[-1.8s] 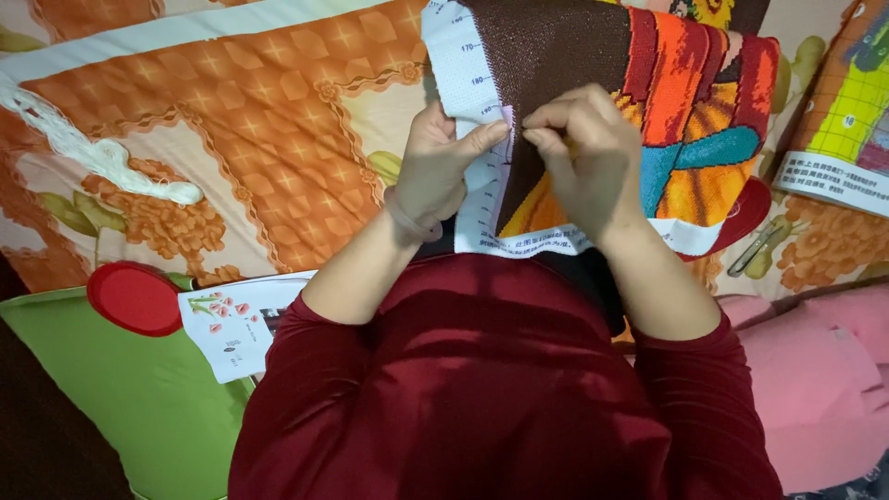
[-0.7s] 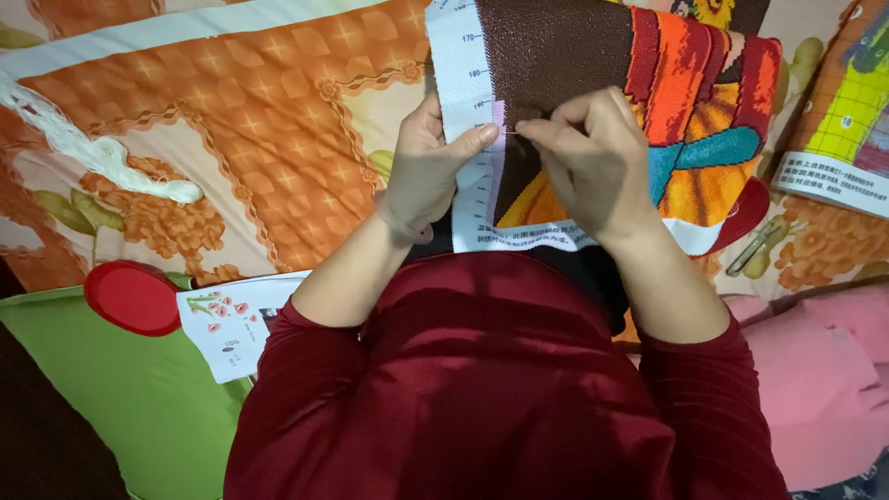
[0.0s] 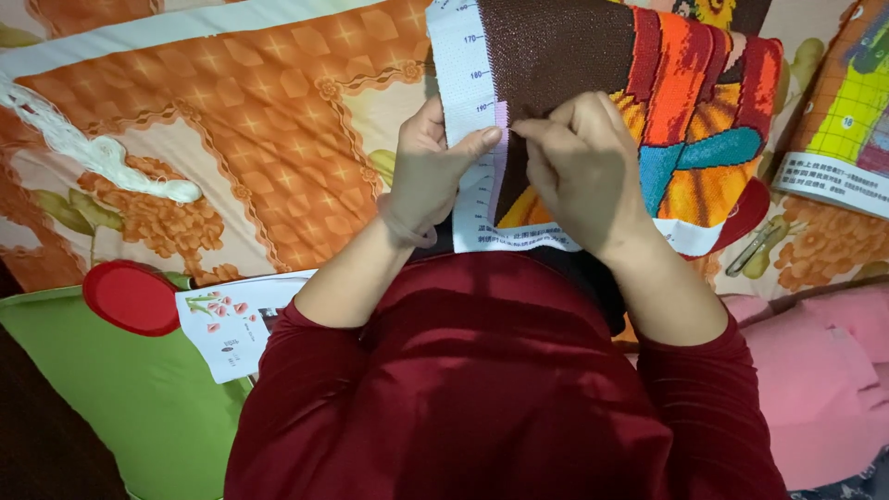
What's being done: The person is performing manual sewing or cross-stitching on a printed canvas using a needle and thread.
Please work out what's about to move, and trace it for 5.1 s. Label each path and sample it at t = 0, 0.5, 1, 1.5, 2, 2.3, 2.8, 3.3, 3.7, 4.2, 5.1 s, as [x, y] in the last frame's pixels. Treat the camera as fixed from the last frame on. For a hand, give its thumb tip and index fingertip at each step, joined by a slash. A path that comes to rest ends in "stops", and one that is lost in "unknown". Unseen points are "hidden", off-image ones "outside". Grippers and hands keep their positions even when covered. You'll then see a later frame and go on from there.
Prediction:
sewing needle with thread: [508, 128] [522, 132] [532, 153] [543, 179] [515, 126] [513, 128] [516, 128] [518, 131] [522, 136] [526, 142] [511, 124]
left hand: [492, 139]/[486, 100] [499, 135]/[494, 97] [507, 130]/[496, 105] [493, 124]/[489, 82] [491, 131]/[485, 91] [494, 132]/[488, 88] [497, 130]/[492, 93] [499, 132]/[490, 94] [499, 136]/[496, 104] [494, 129]/[488, 93] [496, 131]/[489, 90]
right hand: [531, 142]/[519, 124] [542, 128]/[533, 129] [510, 132]/[507, 125] [562, 200]/[559, 215] [537, 139]/[528, 126] [541, 143]/[524, 126] [546, 131]/[531, 125] [539, 129]/[532, 129] [513, 131]/[506, 128] [542, 149]/[535, 145] [538, 124]/[527, 119]

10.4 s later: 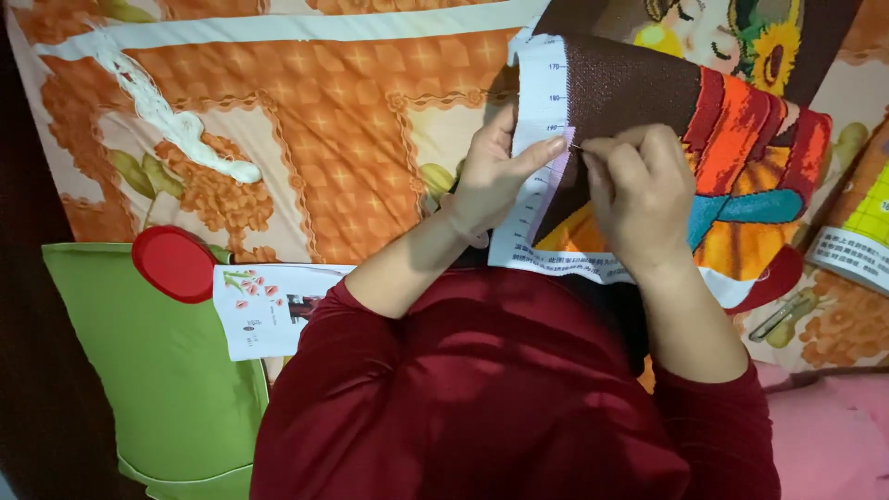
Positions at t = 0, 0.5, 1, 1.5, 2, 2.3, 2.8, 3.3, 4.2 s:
sewing needle with thread: [576, 146] [580, 151] [578, 154] [580, 155] [610, 160] [633, 163] [600, 157] [574, 152] [579, 157]
right hand: [595, 146]/[585, 142] [603, 155]/[594, 149] [605, 154]/[592, 151] [599, 158]/[595, 153] [585, 153]/[569, 153] [659, 165]/[659, 174] [583, 189]/[582, 186] [597, 165]/[587, 152] [601, 157]/[590, 155]

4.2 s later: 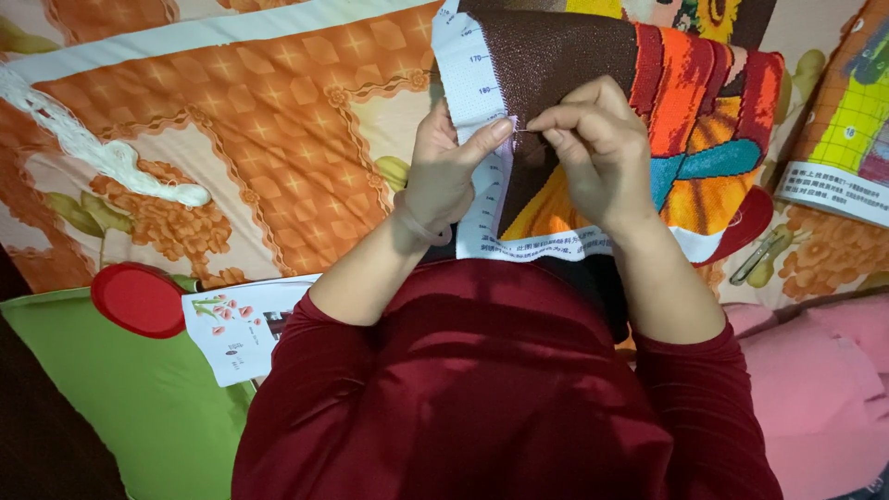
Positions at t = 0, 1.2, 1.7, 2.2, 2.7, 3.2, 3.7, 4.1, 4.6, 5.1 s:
printed cross-stitch canvas: [608, 133] [608, 131] [609, 132] [610, 133] [609, 133] [609, 134] [608, 134] [612, 129] [620, 135] [626, 137]
left hand: [502, 133]/[493, 98] [495, 126]/[485, 78] [496, 130]/[487, 84] [498, 128]/[491, 86] [497, 129]/[491, 90] [502, 135]/[490, 95] [502, 141]/[491, 98] [511, 125]/[496, 94] [510, 124]/[491, 96] [518, 120]/[501, 95]
right hand: [547, 127]/[535, 127] [544, 139]/[540, 127] [541, 143]/[532, 122] [539, 128]/[536, 121] [542, 124]/[535, 122] [538, 130]/[537, 123] [517, 127]/[516, 109] [525, 141]/[520, 139] [566, 169]/[550, 170] [555, 145]/[552, 141]

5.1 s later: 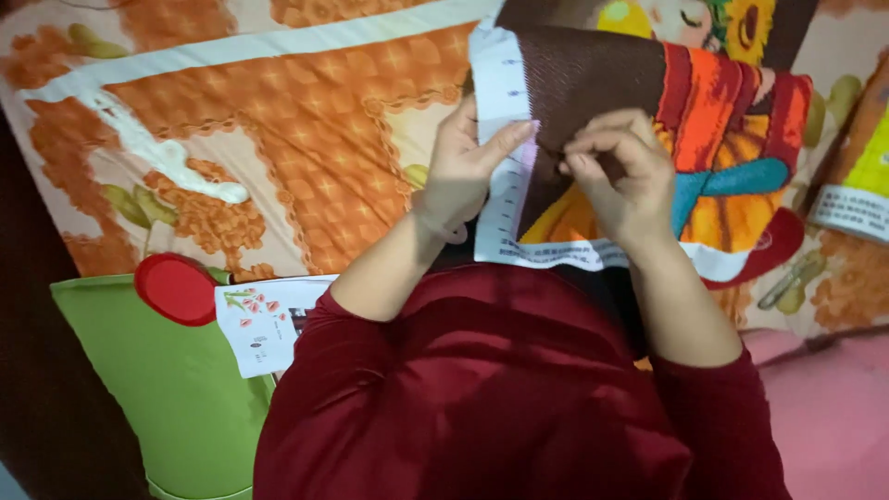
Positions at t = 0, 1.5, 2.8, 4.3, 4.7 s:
left hand: [536, 130]/[521, 108] [526, 146]/[522, 107] [522, 140]/[517, 97] [525, 146]/[517, 110] [525, 146]/[520, 109]
right hand: [571, 157]/[569, 152] [567, 140]/[558, 139] stops

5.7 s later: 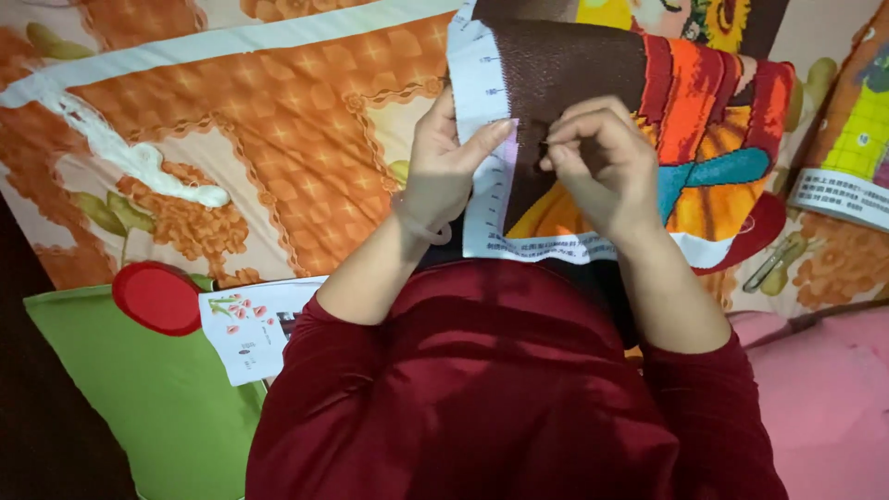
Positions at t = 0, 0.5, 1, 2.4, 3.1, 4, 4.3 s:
sewing needle with thread: [543, 140] [536, 129] [528, 126] [526, 131] stops
left hand: [507, 131]/[500, 87] [506, 132]/[498, 91] [506, 132]/[501, 90] [507, 139]/[501, 96] [507, 136]/[500, 97] [511, 140]/[505, 102] [511, 139]/[505, 109]
right hand: [555, 149]/[557, 143] [562, 134]/[555, 126] [550, 135]/[545, 126] [549, 148]/[539, 129] [549, 132]/[543, 128] [549, 132]/[543, 132] [542, 134]/[545, 127]

